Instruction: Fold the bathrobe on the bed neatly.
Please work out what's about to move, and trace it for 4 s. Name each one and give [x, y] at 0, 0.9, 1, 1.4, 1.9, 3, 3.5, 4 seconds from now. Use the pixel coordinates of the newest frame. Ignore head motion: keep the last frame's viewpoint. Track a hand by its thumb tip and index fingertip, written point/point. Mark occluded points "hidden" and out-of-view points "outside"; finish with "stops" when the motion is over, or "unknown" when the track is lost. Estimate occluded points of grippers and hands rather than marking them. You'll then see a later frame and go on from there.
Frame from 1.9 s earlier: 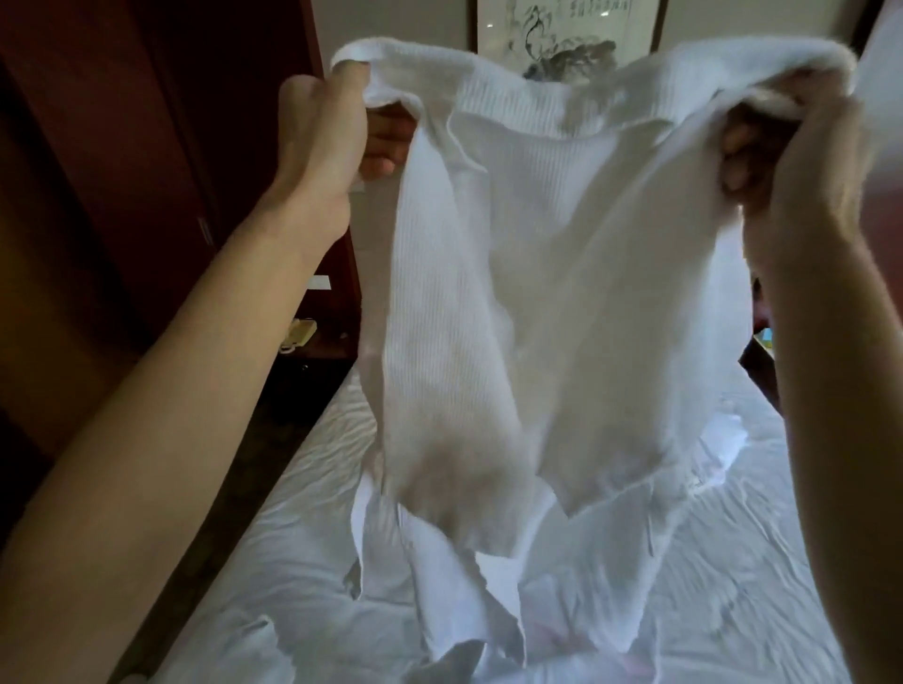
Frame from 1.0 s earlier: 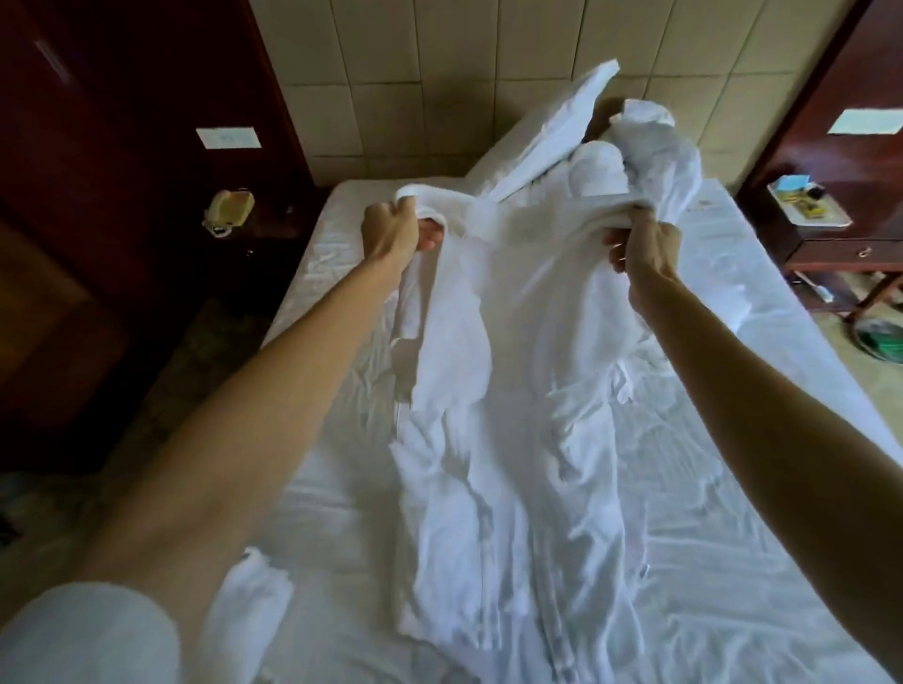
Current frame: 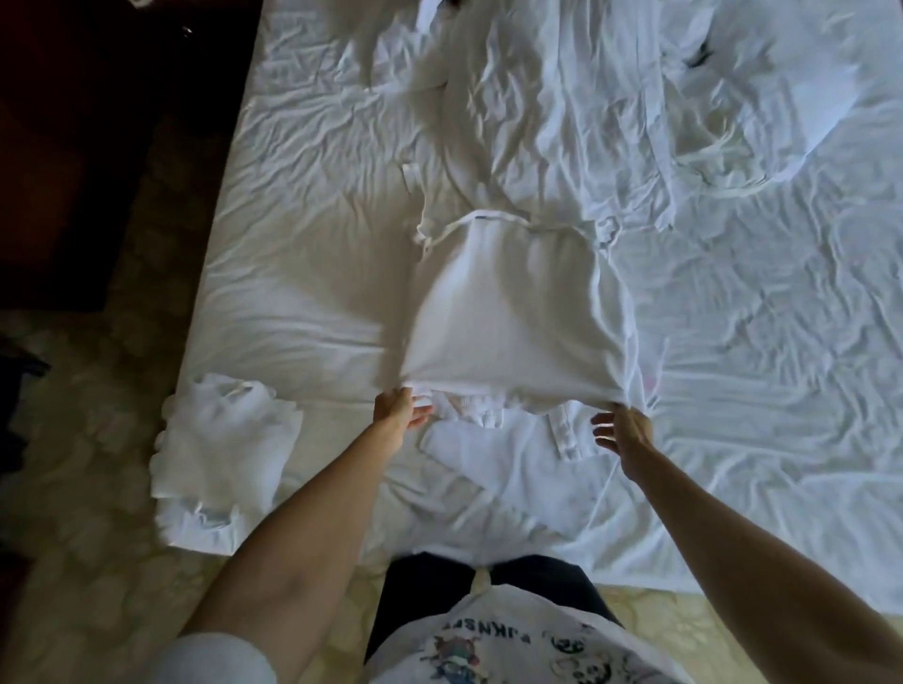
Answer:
white waffle bathrobe with belt: [519, 322] [527, 336] [528, 335] [536, 329] [595, 339] [593, 335] [588, 386] [584, 390]
left hand: [408, 392]/[425, 397] [444, 286]/[406, 293] [446, 286]/[403, 286] [461, 271]/[453, 280] [634, 296]/[617, 297] [552, 315]/[555, 295] [550, 392]/[546, 385] [570, 393]/[542, 385]
right hand: [613, 411]/[598, 413] [408, 360]/[450, 335] [417, 363]/[449, 335] [456, 342]/[460, 337] [611, 367]/[602, 364] [625, 314]/[637, 301] [632, 416]/[614, 406] [598, 385]/[621, 378]

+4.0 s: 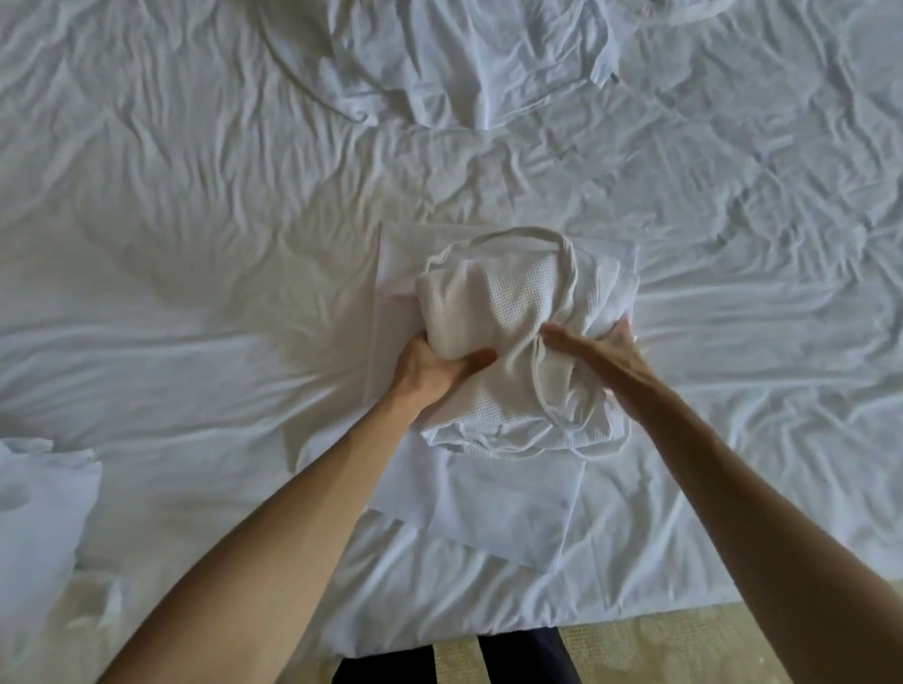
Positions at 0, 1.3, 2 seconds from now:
white waffle bathrobe with belt: [522, 346] outside outside
folded white bathrobe: [39, 529] [39, 529] [147, 530]
left hand: [500, 355]/[463, 349] outside outside
right hand: [539, 334]/[576, 315] outside outside

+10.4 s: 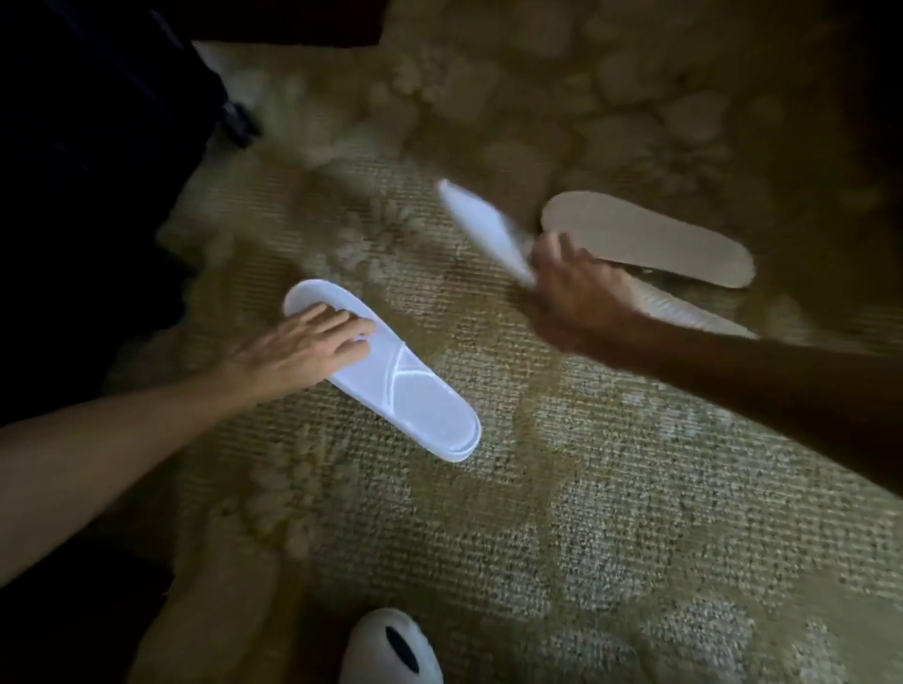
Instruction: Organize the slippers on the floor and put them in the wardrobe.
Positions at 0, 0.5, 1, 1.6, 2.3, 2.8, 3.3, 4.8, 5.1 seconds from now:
all-white slipper: [384, 369] [391, 405] [391, 405] [391, 405] [391, 405] [391, 405] [391, 405] hidden hidden
all-white slipper: [505, 247] [483, 364] [485, 364] [485, 364] [485, 364] [485, 364] [485, 364] hidden hidden
white slipper with grey trim: [677, 310] [677, 310] [677, 310] [658, 323] [627, 340] [594, 384] [428, 403] hidden hidden
white slipper with grey trim: [648, 238] [648, 238] [648, 238] [630, 232] [698, 265] [682, 343] [516, 324] hidden hidden
left hand: [340, 349]/[358, 346] [321, 390]/[326, 359] [449, 279]/[434, 248] [570, 354]/[602, 279] [554, 290]/[560, 278] [566, 321]/[554, 293] [381, 305]/[383, 288] unknown
right hand: [532, 292]/[537, 256] [471, 345]/[475, 320] [668, 284]/[697, 249] [653, 280]/[674, 231] [698, 319]/[688, 293] [686, 387]/[698, 367] [516, 358]/[526, 325] unknown

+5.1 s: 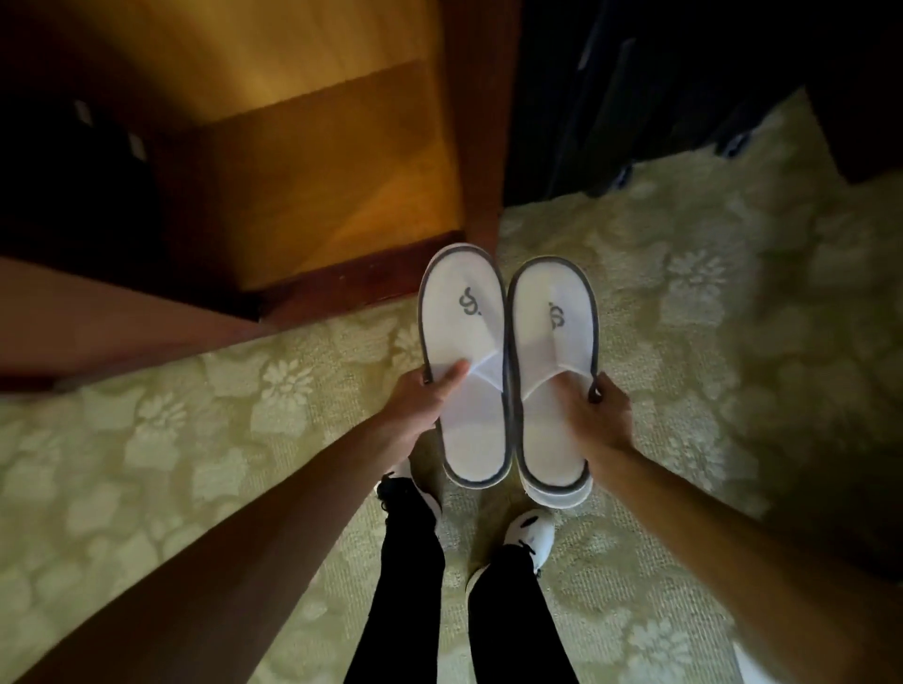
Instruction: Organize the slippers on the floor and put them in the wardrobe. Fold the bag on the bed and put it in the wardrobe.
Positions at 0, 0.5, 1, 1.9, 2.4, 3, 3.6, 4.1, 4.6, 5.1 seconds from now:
all-white slipper: hidden hidden [323, 200] [352, 145] [363, 124] stops
all-white slipper: [556, 498] [424, 390] [401, 212] [425, 176] [408, 123] stops
white slipper with grey trim: [467, 365] [322, 301] [322, 136] hidden hidden [266, 156] [266, 156] [266, 156] [266, 156] hidden
white slipper with grey trim: [553, 374] [389, 284] [373, 130] [396, 116] [313, 139] [315, 141] [315, 141] [315, 141] [315, 141] hidden
left hand: [477, 360]/[465, 373] [318, 296]/[315, 300] [316, 133]/[297, 143] unknown
right hand: [563, 372]/[572, 394] [395, 280]/[410, 287] [376, 122]/[403, 122] [400, 101]/[425, 96] [314, 123]/[336, 130] [308, 149]/[316, 134] [254, 73]/[280, 44] outside unknown

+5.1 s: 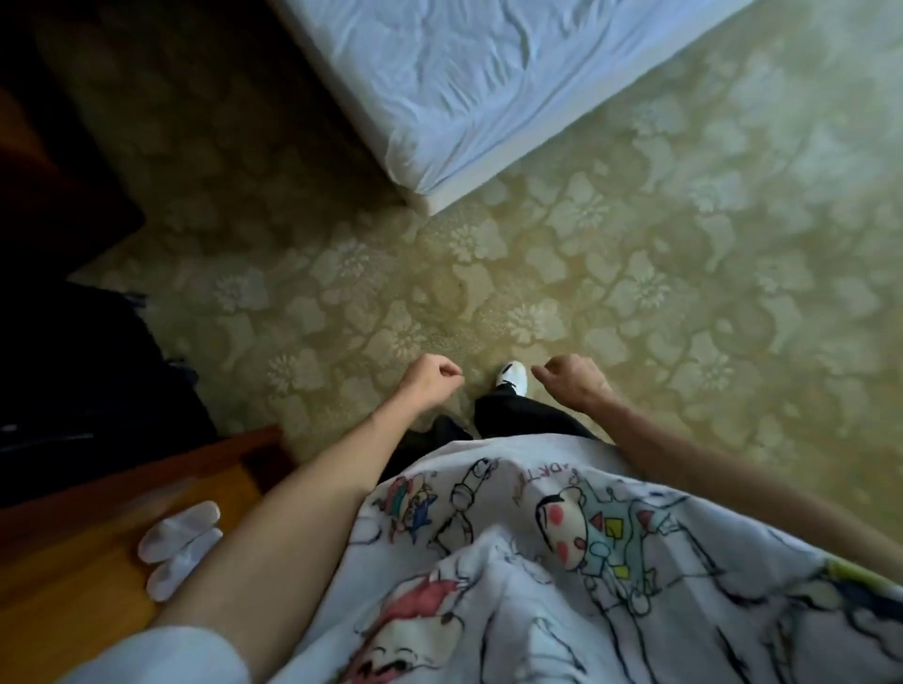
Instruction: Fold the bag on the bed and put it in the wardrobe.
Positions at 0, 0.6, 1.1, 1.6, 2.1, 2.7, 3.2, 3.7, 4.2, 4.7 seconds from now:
left hand: [461, 382]/[461, 380] [512, 353]/[513, 349] [541, 379]/[542, 371] [565, 305]/[564, 301] [701, 154]/[710, 154] outside outside outside outside outside
right hand: [536, 367]/[548, 387] [612, 383]/[617, 409] [662, 456]/[655, 480] [719, 281]/[722, 307] [869, 140]/[865, 164] outside outside outside outside outside

